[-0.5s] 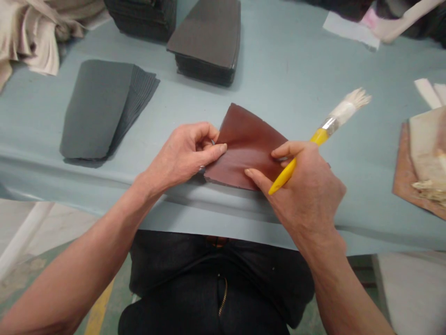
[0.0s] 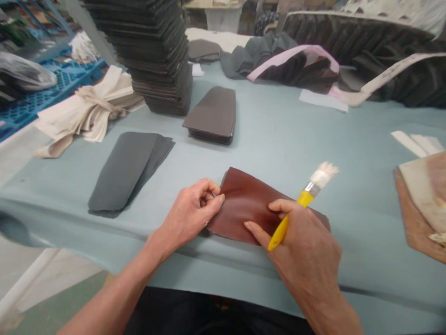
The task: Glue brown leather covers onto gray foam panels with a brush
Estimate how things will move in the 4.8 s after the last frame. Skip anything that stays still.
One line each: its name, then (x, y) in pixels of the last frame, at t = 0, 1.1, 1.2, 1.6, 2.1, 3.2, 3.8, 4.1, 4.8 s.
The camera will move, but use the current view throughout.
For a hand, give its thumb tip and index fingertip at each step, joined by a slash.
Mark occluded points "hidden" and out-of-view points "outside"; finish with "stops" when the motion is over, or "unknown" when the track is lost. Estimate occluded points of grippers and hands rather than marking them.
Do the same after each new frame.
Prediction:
yellow-handled glue brush: (304, 200) (317, 200) (317, 200) (313, 205) (283, 218) (299, 204) (307, 207) (306, 207) (315, 207)
left hand: (224, 198)/(218, 202) (278, 275)/(272, 230) (273, 274)/(269, 222) (262, 232)/(255, 190) (248, 209)/(251, 184) (246, 213)/(240, 176) (244, 210)/(239, 180) (265, 214)/(268, 187) (243, 198)/(236, 171)
right hand: (252, 213)/(272, 209) (265, 216)/(277, 198) (261, 216)/(277, 197) (260, 213)/(275, 202) (253, 217)/(253, 216) (257, 216)/(275, 203) (263, 221)/(282, 205) (269, 220)/(281, 206) (268, 222)/(287, 205)

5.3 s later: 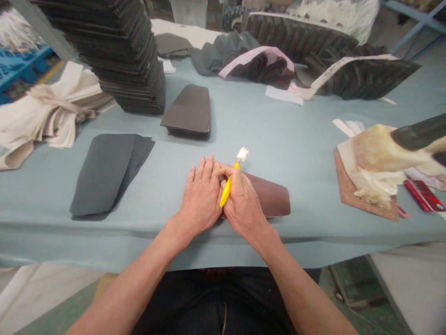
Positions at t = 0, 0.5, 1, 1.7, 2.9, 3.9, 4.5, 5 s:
yellow-handled glue brush: (234, 173) (258, 179) (280, 184) (281, 184) (304, 186) (312, 198) (325, 162) (278, 163)
left hand: (220, 186)/(217, 165) (221, 184)/(216, 162) (222, 183)/(213, 160) (246, 192)/(237, 167) (223, 186)/(218, 161) (242, 206)/(243, 180) (266, 220)/(260, 180) (267, 217)/(258, 178)
right hand: (223, 184)/(216, 172) (238, 191)/(240, 180) (254, 194)/(261, 182) (254, 195)/(262, 182) (281, 190)/(285, 178) (286, 199)/(296, 196) (289, 172)/(293, 165) (260, 176)/(260, 164)

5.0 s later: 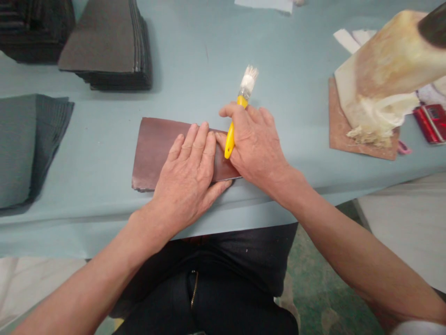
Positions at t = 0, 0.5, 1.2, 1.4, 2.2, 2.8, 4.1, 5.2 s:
yellow-handled glue brush: (240, 107) (238, 145) (277, 175) (294, 168) (303, 164) (288, 159) (299, 151) hidden
brown leather cover: (191, 154) (191, 154) (191, 154) (191, 154) (191, 154) (191, 154) (192, 151) (149, 136)
left hand: (230, 180)/(216, 134) (228, 181)/(215, 134) (231, 193)/(231, 141) (238, 199)/(235, 144) (250, 195)/(261, 160) (183, 181)/(193, 167) (211, 170)/(217, 166) (118, 153)/(65, 90)
right hand: (217, 131)/(219, 115) (222, 166)/(217, 159) (252, 193)/(253, 178) (274, 176)/(275, 161) (293, 162)/(281, 153) (254, 164)/(269, 157) (263, 143)/(280, 139) unknown

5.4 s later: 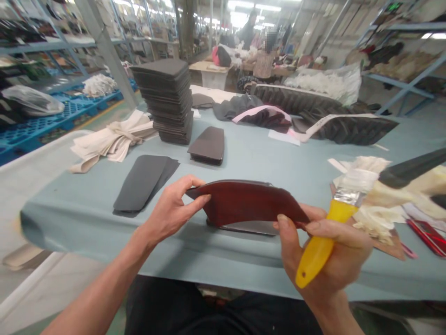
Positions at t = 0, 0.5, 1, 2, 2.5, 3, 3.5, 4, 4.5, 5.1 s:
yellow-handled glue brush: (339, 216) (324, 231) (332, 229) (339, 198) (307, 204) (286, 203) (285, 209) (281, 202) (274, 200) (273, 221)
brown leather cover: (247, 204) hidden hidden (285, 235) (272, 223) (255, 213) (271, 247) (252, 222) (236, 215) (228, 225)
gray foam panel: hidden (248, 227) (246, 231) (275, 239) (271, 233) (262, 241) (268, 262) (243, 215) hidden hidden
left hand: (208, 195)/(207, 192) (190, 230)/(201, 232) (193, 239)/(203, 243) (242, 277)/(245, 295) (251, 274)/(262, 282) (264, 240)/(251, 233) (263, 238)/(258, 243) (238, 237)/(252, 233) (233, 210)/(235, 237) (218, 201)/(222, 231)
right hand: (273, 219)/(297, 235) (305, 230)/(316, 238) (308, 235)/(322, 243) (316, 179)/(329, 193) (284, 184)/(291, 202) (264, 182)/(279, 205) (267, 189)/(267, 214) (267, 187)/(276, 202) (253, 188)/(269, 199) (248, 216)/(264, 224)

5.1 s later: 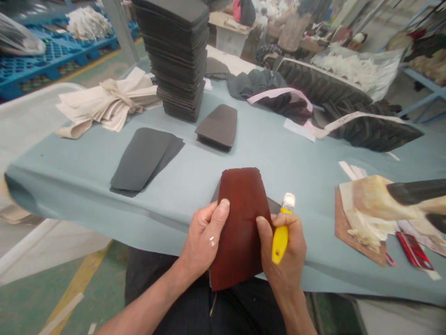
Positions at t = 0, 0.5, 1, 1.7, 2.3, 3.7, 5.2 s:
yellow-handled glue brush: (284, 226) (302, 237) (314, 226) (304, 200) (306, 215) (280, 249) (293, 233)
brown leather cover: (240, 229) (245, 248) (272, 264) (160, 238) (195, 227) (225, 218) (256, 214)
gray foam panel: hidden hidden (263, 240) (238, 203) (246, 204) (258, 198) (258, 198)
left hand: (232, 200)/(228, 228) (241, 226)/(237, 255) (259, 264)/(260, 286) (141, 231)/(146, 237) (182, 213)/(186, 220) (194, 192)/(207, 190) (244, 197)/(243, 178)
right hand: (258, 218)/(272, 226) (276, 227)/(293, 236) (283, 229)/(300, 229) (285, 193)/(297, 204) (282, 208)/(290, 215) (249, 236)/(267, 246) (271, 221)/(278, 231)

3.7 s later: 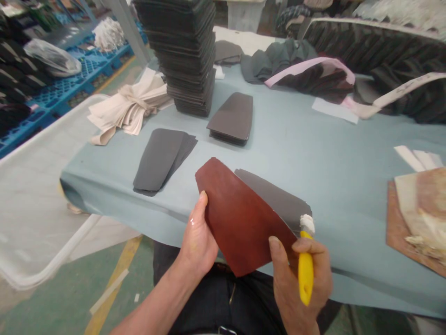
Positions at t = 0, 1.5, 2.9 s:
yellow-handled glue brush: (306, 258) (323, 237) (324, 237)
brown leather cover: (240, 219) (275, 215) (270, 215)
left hand: (207, 191)/(221, 188) (261, 198)/(259, 175) (233, 172)/(230, 166)
right hand: (268, 239)/(289, 251) (295, 222)/(304, 233) (297, 224)/(308, 232)

